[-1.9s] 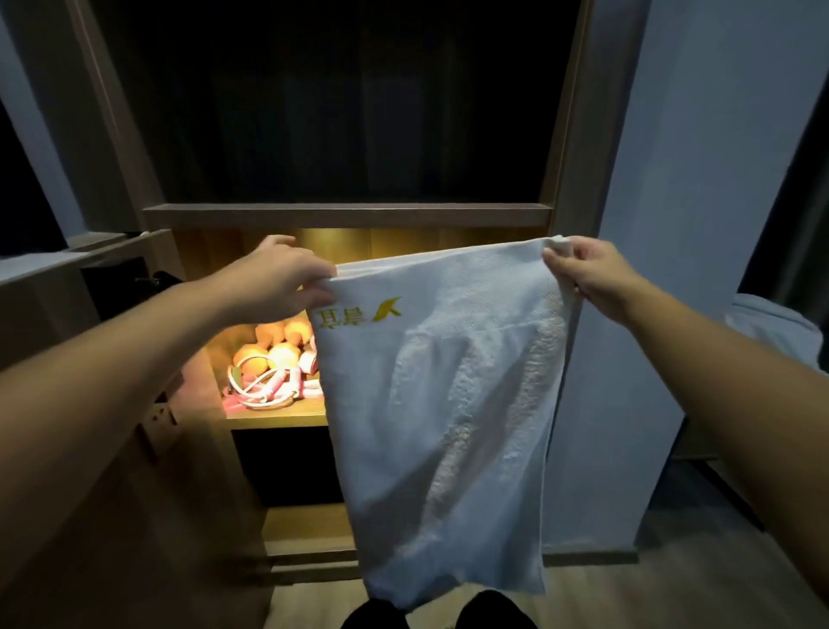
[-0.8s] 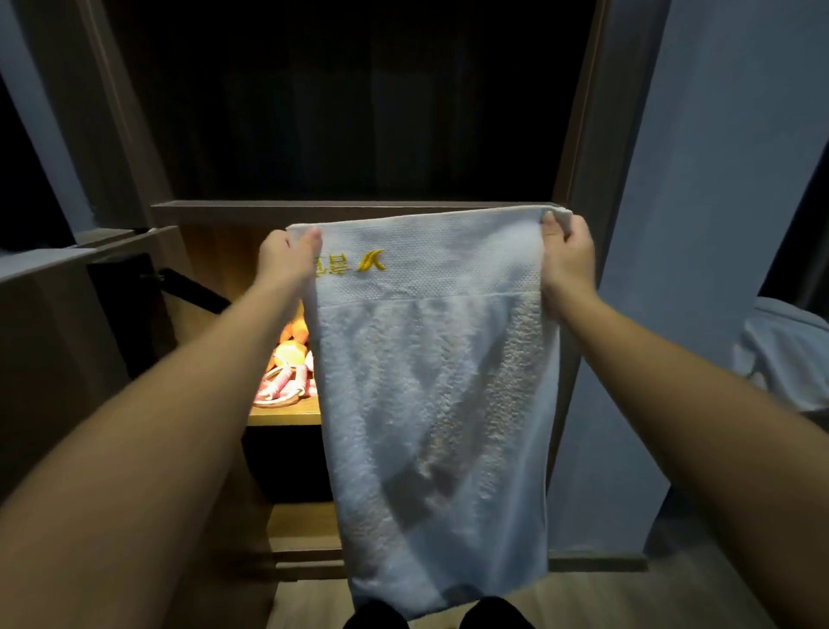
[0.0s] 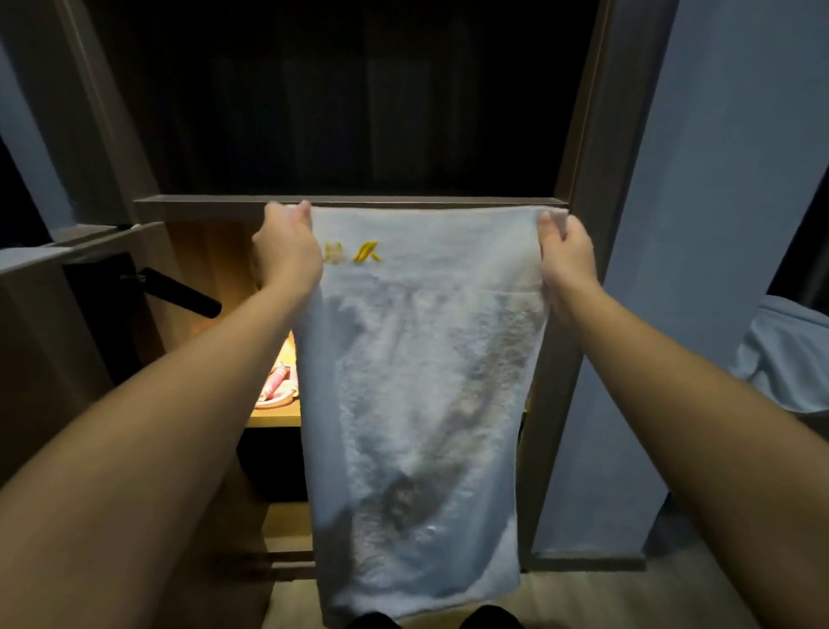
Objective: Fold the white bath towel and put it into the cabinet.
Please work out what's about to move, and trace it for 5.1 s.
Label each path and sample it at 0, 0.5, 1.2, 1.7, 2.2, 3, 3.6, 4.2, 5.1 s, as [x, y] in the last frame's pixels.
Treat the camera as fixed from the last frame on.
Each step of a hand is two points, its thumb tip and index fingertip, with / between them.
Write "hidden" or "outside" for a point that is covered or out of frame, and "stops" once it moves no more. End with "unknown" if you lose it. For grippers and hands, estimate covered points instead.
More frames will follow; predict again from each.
white bath towel with gold logo: [417, 402] [429, 389] [447, 594] hidden outside outside outside outside outside
left hand: [294, 198]/[288, 216] [309, 216]/[303, 234] [235, 421]/[255, 455] unknown
right hand: [548, 208]/[539, 222] [540, 227]/[538, 243] [650, 464]/[613, 449] unknown

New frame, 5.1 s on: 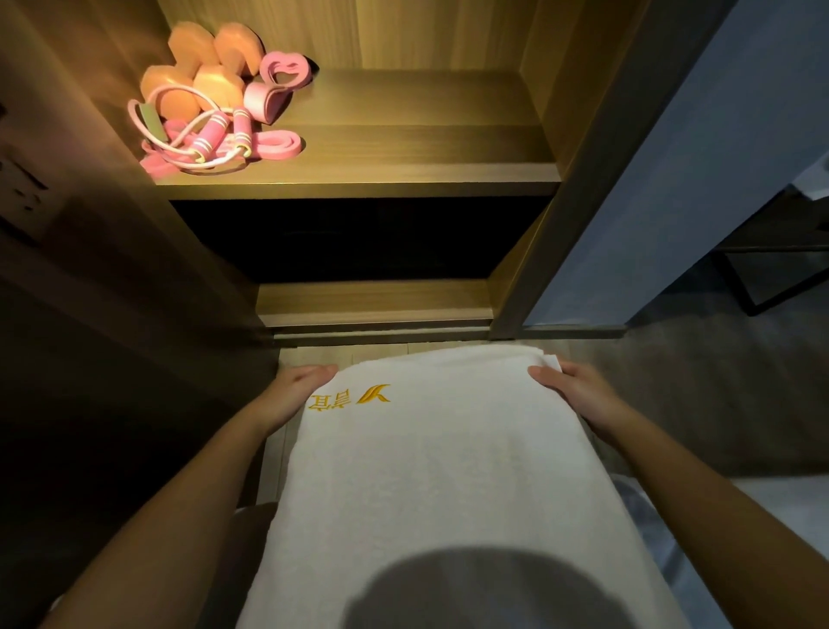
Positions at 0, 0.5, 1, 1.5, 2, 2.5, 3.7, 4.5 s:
white bath towel with gold logo: [447, 490] [449, 495] [449, 483] [440, 504] [445, 541] [441, 539] [443, 535] [442, 525]
left hand: [333, 365]/[339, 391] [333, 377]/[329, 385] [330, 364]/[332, 382] [327, 455]/[325, 471] [279, 552]/[281, 536] [269, 612]/[267, 548] outside/[282, 542] [283, 591]/[278, 544]
right hand: [530, 365]/[526, 371] [537, 362]/[536, 371] [528, 346]/[531, 350] [555, 449]/[543, 461] [618, 615]/[587, 557] [642, 598]/[614, 528] [615, 591]/[601, 563] [625, 596]/[625, 611]

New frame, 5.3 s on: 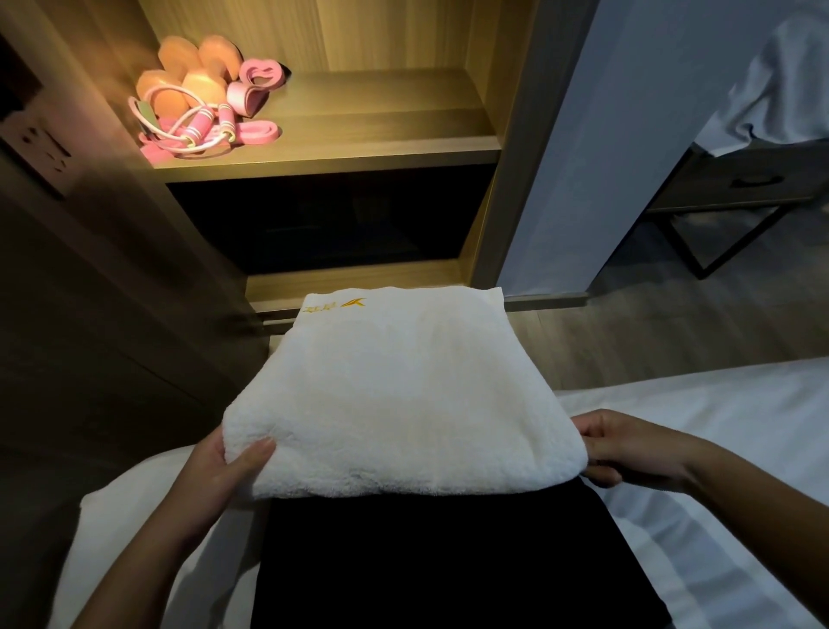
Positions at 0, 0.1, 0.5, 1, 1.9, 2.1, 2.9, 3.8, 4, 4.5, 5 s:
white bath towel with gold logo: [407, 397] [407, 398] [411, 397] [403, 378] [377, 152] [373, 101] [407, 347] [395, 344] [402, 379] [422, 430] [421, 435]
left hand: [263, 442]/[271, 415] [259, 443]/[267, 416] [266, 441]/[268, 417] [251, 415]/[250, 393] outside outside [283, 347]/[285, 363] [233, 354]/[237, 368] [253, 430]/[256, 431] [280, 517]/[278, 496] [299, 371]/[293, 376]
right hand: [553, 446]/[554, 466] [553, 455]/[547, 469] [565, 435]/[547, 443] [567, 405]/[547, 386] outside outside [519, 322]/[528, 337] [543, 335]/[539, 345] [548, 403]/[542, 406] [579, 452]/[561, 444] [508, 343]/[512, 363]

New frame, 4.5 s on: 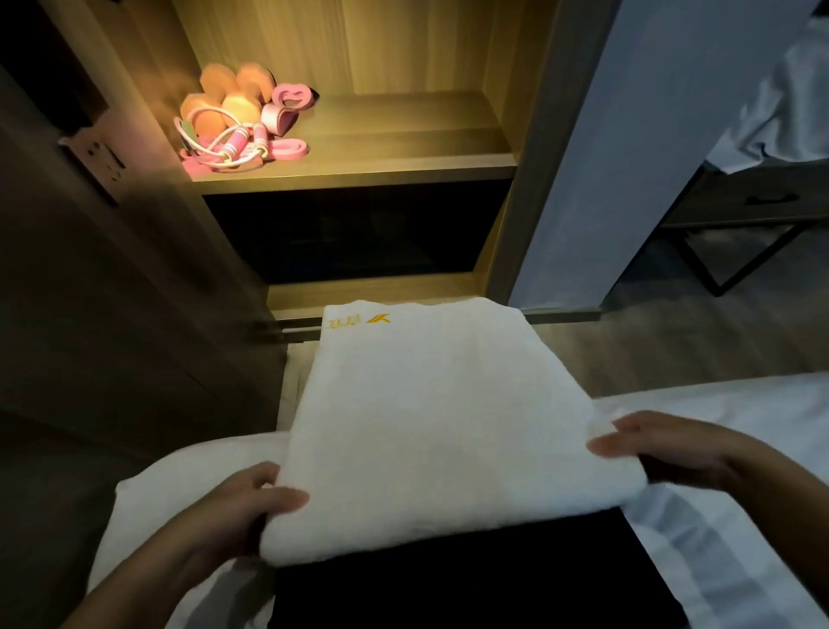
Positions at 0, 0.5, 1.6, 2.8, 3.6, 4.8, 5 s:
white bath towel with gold logo: [440, 425] [438, 434] [433, 428] [426, 393] [424, 368] [429, 190] [433, 338]
left hand: [305, 502]/[301, 486] [322, 369]/[316, 375] [328, 341]/[329, 354] [400, 297]/[381, 305] [388, 304]/[383, 311] [337, 183]/[322, 144] [335, 375]/[341, 359]
right hand: [593, 448]/[576, 446] [523, 346]/[527, 367] [496, 304]/[507, 310] [433, 310]/[433, 305] [440, 306]/[434, 311] [530, 190]/[538, 153] [522, 376]/[517, 348]

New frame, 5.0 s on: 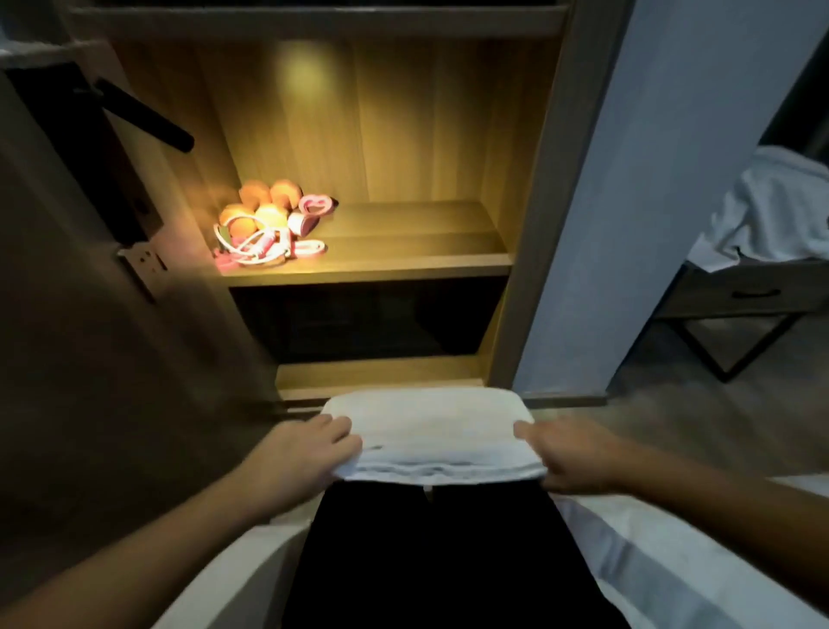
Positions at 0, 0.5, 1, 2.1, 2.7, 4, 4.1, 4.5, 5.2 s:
white bath towel with gold logo: [433, 434] [427, 463] [430, 468] [430, 466] [426, 351] [419, 347] [429, 406] [437, 505] [432, 491]
left hand: [336, 471]/[343, 455] [331, 534]/[344, 494] [337, 516]/[338, 507] [351, 527]/[360, 493] [360, 305]/[351, 292] [259, 210]/[248, 228] [273, 238]/[257, 264] [336, 372]/[319, 386] [335, 401]/[320, 420]
right hand: [521, 475]/[516, 445] [509, 501]/[520, 490] [549, 495]/[552, 485] [503, 541]/[491, 469] [506, 321]/[508, 311] [562, 198]/[562, 216] [553, 224]/[566, 240] [506, 374]/[520, 389] [501, 384]/[509, 405]

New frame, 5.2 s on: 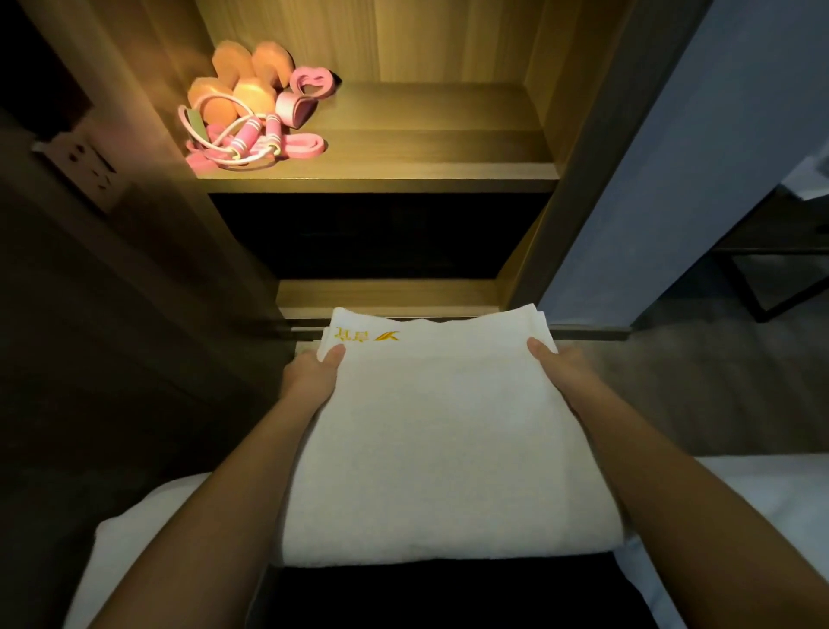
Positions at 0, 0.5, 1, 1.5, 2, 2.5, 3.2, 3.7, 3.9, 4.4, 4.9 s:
white bath towel with gold logo: [443, 444] [442, 438] [446, 430] [446, 412] [445, 437] [444, 460] [449, 487] [449, 486] [454, 484] [448, 483] [445, 519]
left hand: [338, 342]/[321, 360] [333, 377]/[318, 395] [330, 421]/[323, 446] [340, 376]/[332, 383] [322, 433]/[319, 441] [326, 399]/[321, 415] [336, 379]/[328, 396] [415, 382]/[397, 347] [358, 380]/[329, 363] [355, 440]/[344, 393] [389, 573]/[396, 485]
right hand: [533, 332]/[537, 353] [546, 372]/[552, 398] [563, 413]/[569, 441] [553, 379]/[557, 399] [568, 426]/[572, 445] [554, 391]/[557, 419] [545, 381]/[554, 403] [485, 381]/[503, 351] [528, 382]/[546, 370] [525, 432]/[534, 386] [537, 593]/[521, 493]

